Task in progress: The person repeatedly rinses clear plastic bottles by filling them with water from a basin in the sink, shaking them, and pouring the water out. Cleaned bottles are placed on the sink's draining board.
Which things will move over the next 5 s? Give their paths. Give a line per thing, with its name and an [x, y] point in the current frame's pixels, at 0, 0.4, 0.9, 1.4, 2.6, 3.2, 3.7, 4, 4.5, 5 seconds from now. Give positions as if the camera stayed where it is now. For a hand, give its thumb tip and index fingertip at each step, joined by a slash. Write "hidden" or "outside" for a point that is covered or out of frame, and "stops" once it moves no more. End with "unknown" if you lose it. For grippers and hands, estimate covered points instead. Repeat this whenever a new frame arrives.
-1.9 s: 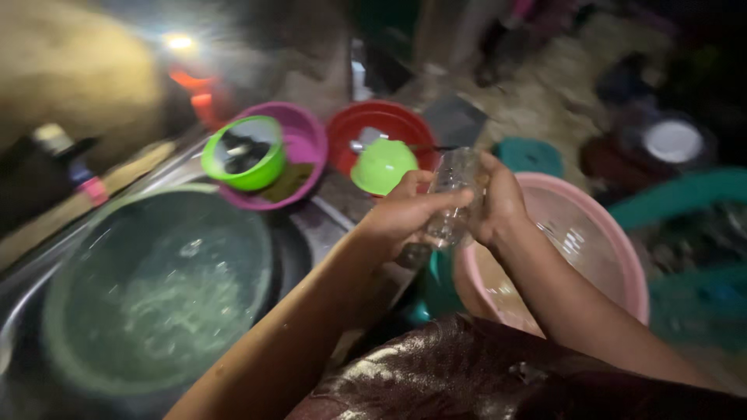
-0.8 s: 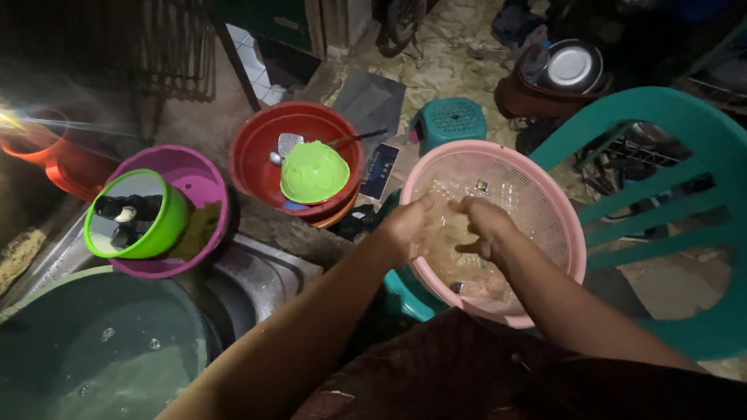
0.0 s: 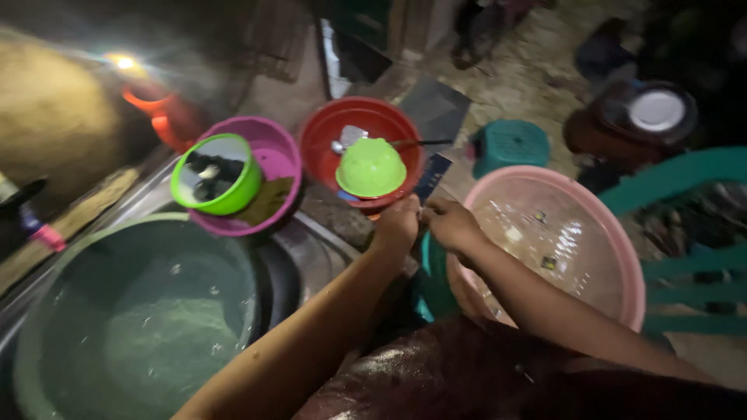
clear plastic bottle: hidden hidden outside outside outside outside [154, 323] [181, 321] [186, 324] [192, 327]
left hand: [414, 198]/[417, 208] [255, 226]/[257, 220] outside outside outside [12, 406]/[4, 418] [209, 323]/[162, 322] [241, 325]/[176, 329] [233, 354]/[191, 338] [233, 359]/[192, 340]
right hand: [423, 212]/[424, 207] [272, 235]/[263, 218] [77, 417]/[71, 386] outside [31, 365]/[28, 385] [81, 337]/[71, 354] [133, 312]/[166, 288] [170, 309]/[189, 288] [173, 319]/[186, 295] [179, 317]/[192, 295]

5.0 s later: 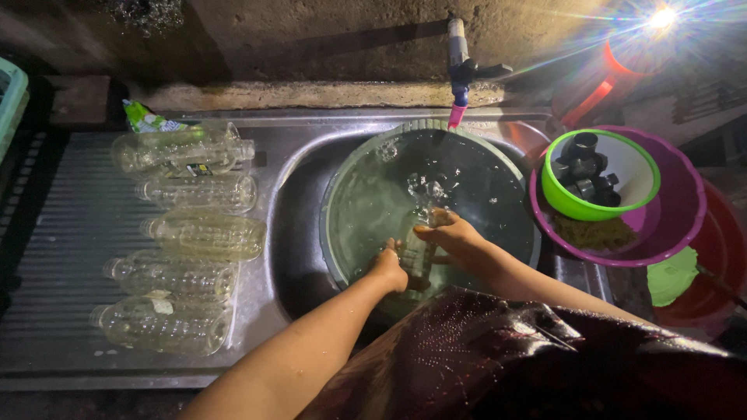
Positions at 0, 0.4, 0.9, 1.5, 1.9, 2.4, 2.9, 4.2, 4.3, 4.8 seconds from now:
clear plastic bottle: [419, 245] [419, 248] [421, 248] [415, 222] [384, 185] [375, 189] [374, 184] [379, 171] [374, 168] [370, 179]
left hand: [400, 282]/[387, 237] [408, 285]/[397, 246] [404, 281]/[394, 237] [411, 263]/[393, 226] [389, 171]/[340, 145] [327, 182]/[366, 205] [341, 163]/[326, 149] [317, 139]/[319, 141] [297, 147]/[314, 159] [304, 164]/[339, 170]
right hand: [418, 229]/[429, 217] [419, 232]/[429, 219] [421, 234]/[433, 223] [421, 206]/[432, 166] [436, 185]/[418, 181] [420, 128]/[419, 132] [439, 175]/[431, 182] [451, 154]/[449, 170] [452, 132]/[456, 158] [450, 118]/[450, 132]

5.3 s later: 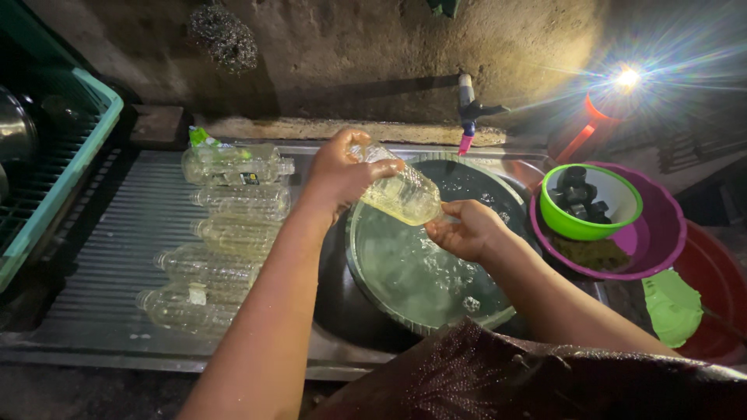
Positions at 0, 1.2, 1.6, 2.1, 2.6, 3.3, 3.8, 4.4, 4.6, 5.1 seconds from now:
clear plastic bottle: [396, 186] [419, 259] [421, 263] [422, 263] [420, 262] [421, 266] [422, 221] [397, 190] [395, 193] [395, 186]
left hand: [402, 170]/[372, 141] [400, 287]/[398, 252] [398, 299]/[396, 262] [402, 301]/[395, 254] [404, 299]/[394, 255] [406, 304]/[394, 255] [409, 254]/[392, 219] [385, 171]/[361, 157] [346, 182]/[359, 193] [371, 174]/[358, 157]
right hand: [442, 205]/[430, 210] [457, 241]/[456, 238] [451, 249]/[448, 244] [459, 244]/[452, 243] [446, 243]/[441, 241] [450, 244]/[451, 241] [452, 178]/[458, 174] [444, 205]/[449, 195] [463, 155]/[458, 152] [462, 176]/[457, 185]

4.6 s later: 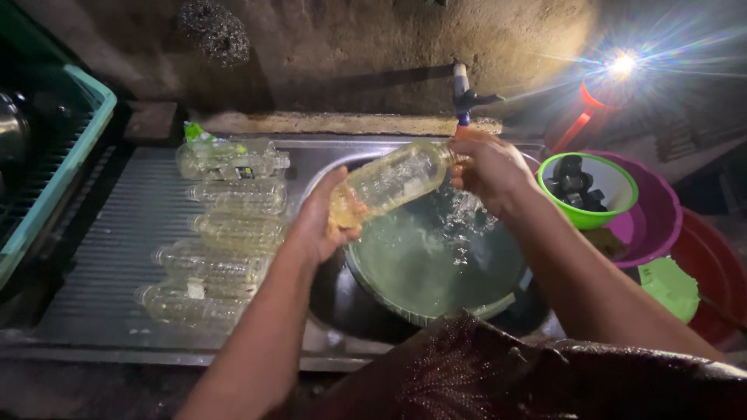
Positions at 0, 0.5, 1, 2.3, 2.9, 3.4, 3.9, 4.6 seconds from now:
clear plastic bottle: [390, 183] [391, 176] [398, 174] [413, 154] [435, 161] [423, 174] [486, 196] outside
left hand: [341, 172]/[355, 184] [365, 163]/[352, 148] [406, 166]/[380, 121] [449, 151]/[391, 84] [481, 175]/[420, 82] [467, 172]/[404, 101] [528, 153]/[453, 132] outside
right hand: [457, 144]/[453, 141] [457, 165]/[453, 174] [438, 204]/[422, 203] [424, 205]/[416, 202] [428, 207]/[414, 206] [432, 216]/[421, 216] [479, 243]/[507, 185] outside

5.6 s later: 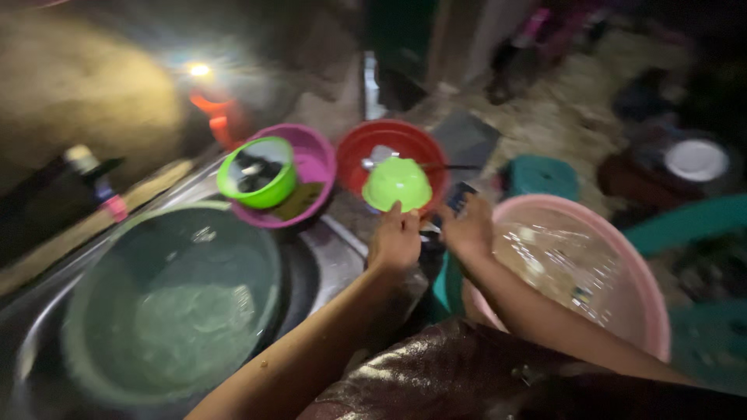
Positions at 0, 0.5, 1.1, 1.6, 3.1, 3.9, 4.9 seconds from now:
clear plastic bottle: outside outside outside outside [69, 403] [126, 299] [191, 315]
left hand: [415, 210]/[402, 201] [224, 256]/[181, 255] [30, 419]/outside outside [42, 383]/[64, 387] [139, 320]/[95, 310] [179, 349]/[170, 329]
right hand: [443, 208]/[470, 195] [237, 255]/[240, 211] [51, 397]/[34, 349] outside [80, 314]/[84, 320] [116, 259]/[145, 261] [181, 286]/[194, 281]

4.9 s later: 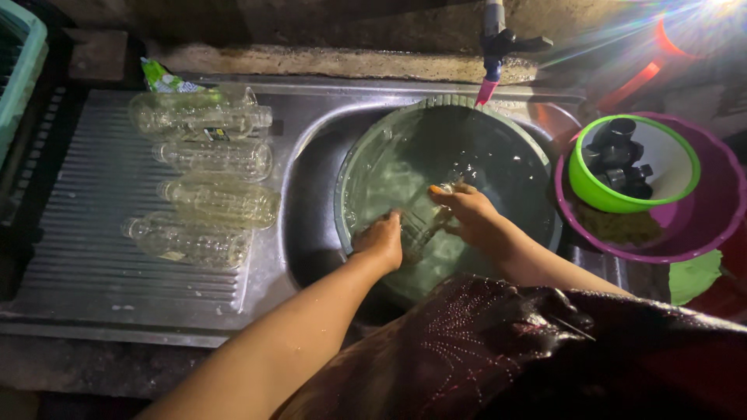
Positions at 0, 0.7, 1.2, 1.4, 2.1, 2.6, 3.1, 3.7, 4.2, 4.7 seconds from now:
clear plastic bottle: [419, 222] [422, 226] [423, 227] [423, 227] [424, 226] [437, 225] [428, 204] [409, 189] [400, 194] [399, 189]
left hand: [392, 239]/[396, 215] [391, 251]/[395, 220] [392, 254]/[395, 229] [391, 252]/[398, 221] [393, 255]/[399, 223] [400, 259]/[404, 209] [413, 219]/[393, 178] [358, 166]/[360, 166] [354, 167]/[358, 158] [337, 155]/[358, 172]
right hand: [433, 193]/[439, 192] [435, 201]/[441, 199] [436, 199]/[441, 199] [436, 200]/[448, 197] [438, 205]/[437, 201] [440, 202]/[470, 178] [470, 163]/[462, 159] [483, 137]/[478, 150] [473, 158]/[464, 173] [479, 128]/[469, 147]

